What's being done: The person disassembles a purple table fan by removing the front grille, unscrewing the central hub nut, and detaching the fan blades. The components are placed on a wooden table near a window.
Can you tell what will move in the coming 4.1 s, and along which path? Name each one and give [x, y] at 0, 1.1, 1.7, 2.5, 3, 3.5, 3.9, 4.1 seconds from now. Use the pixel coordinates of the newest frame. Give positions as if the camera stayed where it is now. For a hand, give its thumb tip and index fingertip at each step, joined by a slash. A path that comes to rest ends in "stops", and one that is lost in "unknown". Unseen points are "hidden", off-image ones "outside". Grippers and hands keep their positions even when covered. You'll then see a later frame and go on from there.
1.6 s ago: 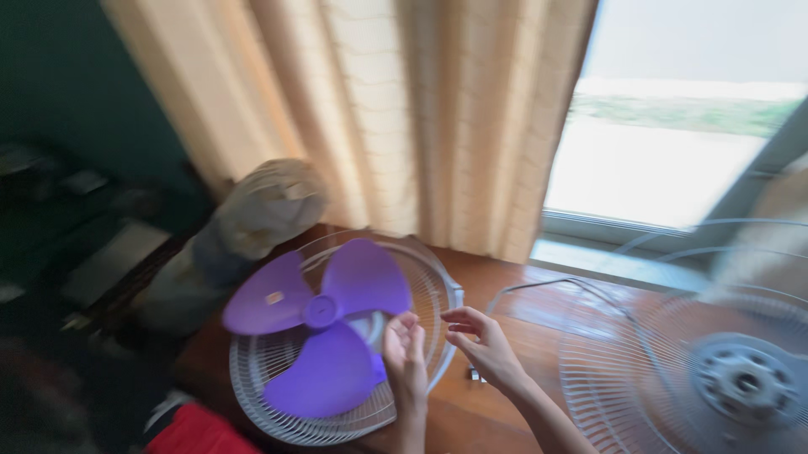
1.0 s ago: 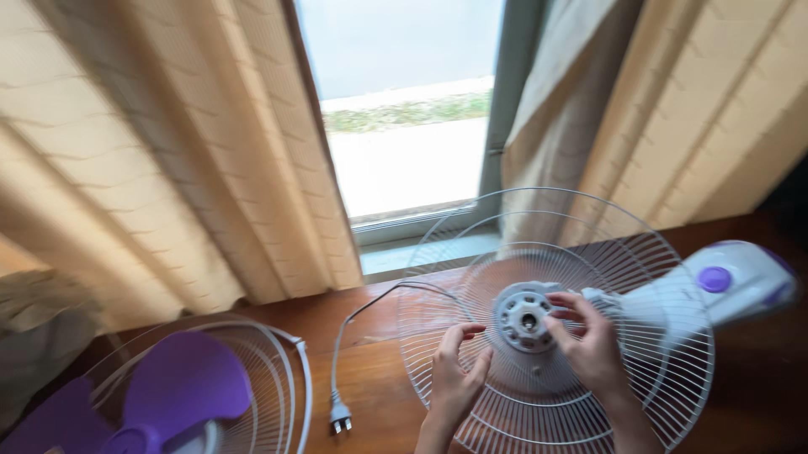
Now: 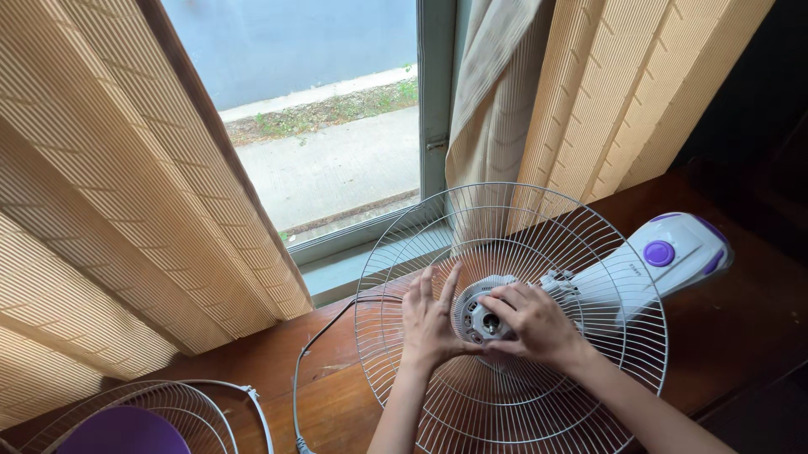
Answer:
left hand: [488, 354]/[456, 263] [477, 351]/[468, 274] [472, 338]/[473, 306] [485, 343]/[476, 312] [479, 345]/[478, 293] [480, 350]/[481, 297] [482, 348]/[482, 304] [478, 346]/[485, 308]
right hand: [492, 350]/[481, 296] [492, 332]/[471, 310] [477, 344]/[507, 305] [491, 351]/[504, 305] [479, 344]/[509, 309] [487, 344]/[502, 306] [490, 355]/[502, 299] [484, 349]/[504, 306]

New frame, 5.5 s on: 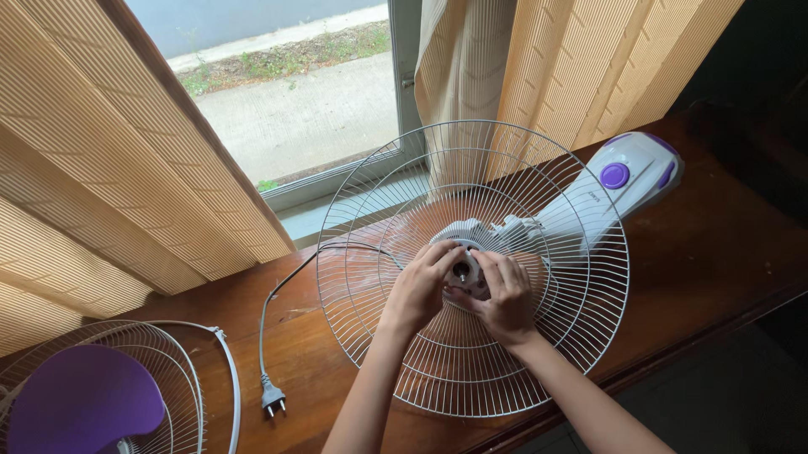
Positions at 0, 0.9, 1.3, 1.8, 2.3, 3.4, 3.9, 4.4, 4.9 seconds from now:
left hand: [443, 275]/[463, 246] [470, 291]/[449, 270] [454, 296]/[449, 248] [448, 277]/[464, 250] [461, 291]/[451, 265] [459, 296]/[449, 289] [460, 307]/[441, 253] [453, 292]/[455, 260] [474, 301]/[453, 274]
right hand: [447, 295]/[479, 253] [468, 297]/[456, 255] [454, 301]/[485, 248] [458, 298]/[476, 258] [481, 291]/[452, 260] [477, 291]/[461, 256] [462, 306]/[472, 248] [467, 305]/[483, 263] [482, 298]/[463, 259]

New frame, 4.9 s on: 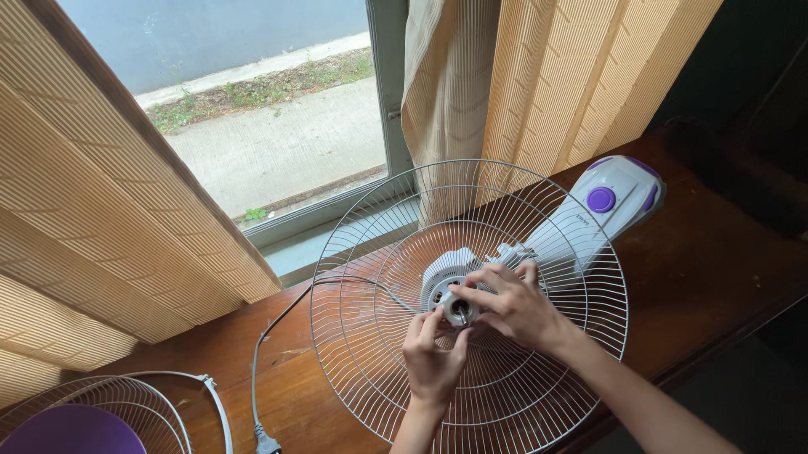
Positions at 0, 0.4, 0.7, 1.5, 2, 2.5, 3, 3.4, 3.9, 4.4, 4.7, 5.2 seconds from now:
left hand: [468, 332]/[444, 305] [443, 332]/[430, 278] [450, 324]/[461, 289] [462, 334]/[444, 310] [444, 334]/[432, 292] [450, 328]/[441, 298] [463, 323]/[439, 314] [444, 322]/[451, 286] [457, 331]/[443, 311] [444, 329]/[433, 286] [450, 324]/[449, 287] [459, 324]/[438, 300]
right hand: [475, 327]/[453, 289] [459, 336]/[479, 285] [442, 338]/[480, 299] [463, 327]/[452, 291] [459, 334]/[474, 279] [460, 329]/[466, 287] [465, 318]/[442, 285] [445, 332]/[473, 289] [457, 332]/[451, 292] [450, 339]/[468, 286] [450, 333]/[467, 291] [458, 331]/[449, 288]

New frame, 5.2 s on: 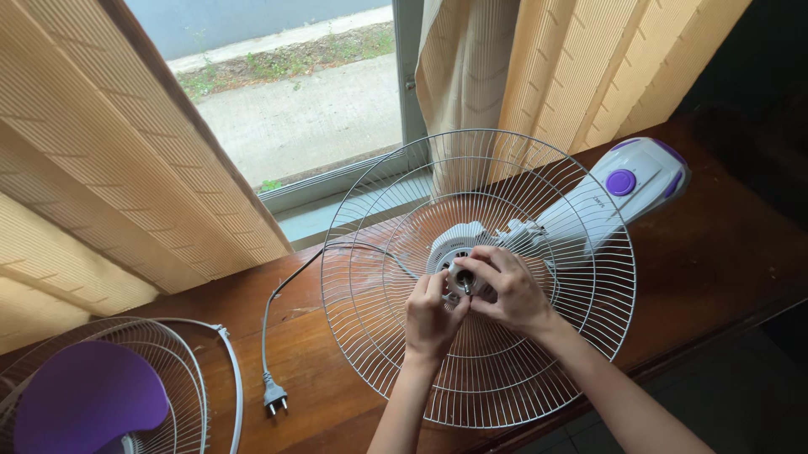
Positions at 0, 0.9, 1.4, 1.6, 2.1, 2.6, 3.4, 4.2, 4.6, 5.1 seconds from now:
white plastic hub nut: [465, 279] [463, 280] [463, 278] [464, 279] [462, 281] [467, 284] [458, 281] [463, 280] [467, 288] [465, 296]
left hand: [466, 297]/[447, 272] [478, 290]/[448, 268] [458, 303]/[452, 257] [458, 302]/[454, 255] [459, 297]/[449, 271] [454, 300]/[453, 256] [459, 300]/[443, 258] [459, 298]/[439, 264] [459, 307]/[450, 261] [457, 315]/[448, 272]
right hand: [465, 304]/[458, 261] [456, 295]/[473, 262] [456, 303]/[465, 260] [462, 302]/[464, 260] [457, 311]/[462, 262] [448, 307]/[485, 263] [456, 306]/[455, 253] [461, 301]/[464, 259] [475, 303]/[455, 271] [476, 313]/[457, 277]

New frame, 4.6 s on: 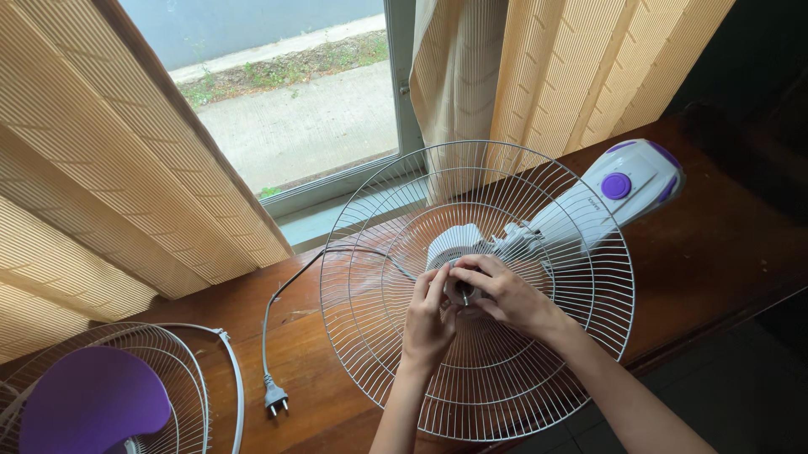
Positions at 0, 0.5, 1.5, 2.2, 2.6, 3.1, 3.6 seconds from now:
white and purple table fan with rear wire grille: [519, 240] [519, 243] [518, 244] [505, 236] [505, 230] stops
left hand: [456, 307]/[446, 263] [454, 315]/[444, 273] [464, 317]/[459, 275] [451, 304]/[446, 262] stops
right hand: [472, 303]/[451, 272] [473, 313]/[454, 278] [576, 261]/[605, 215] [513, 233]/[506, 216] [510, 238]/[506, 209] [557, 251]/[569, 219] [472, 308]/[472, 254]

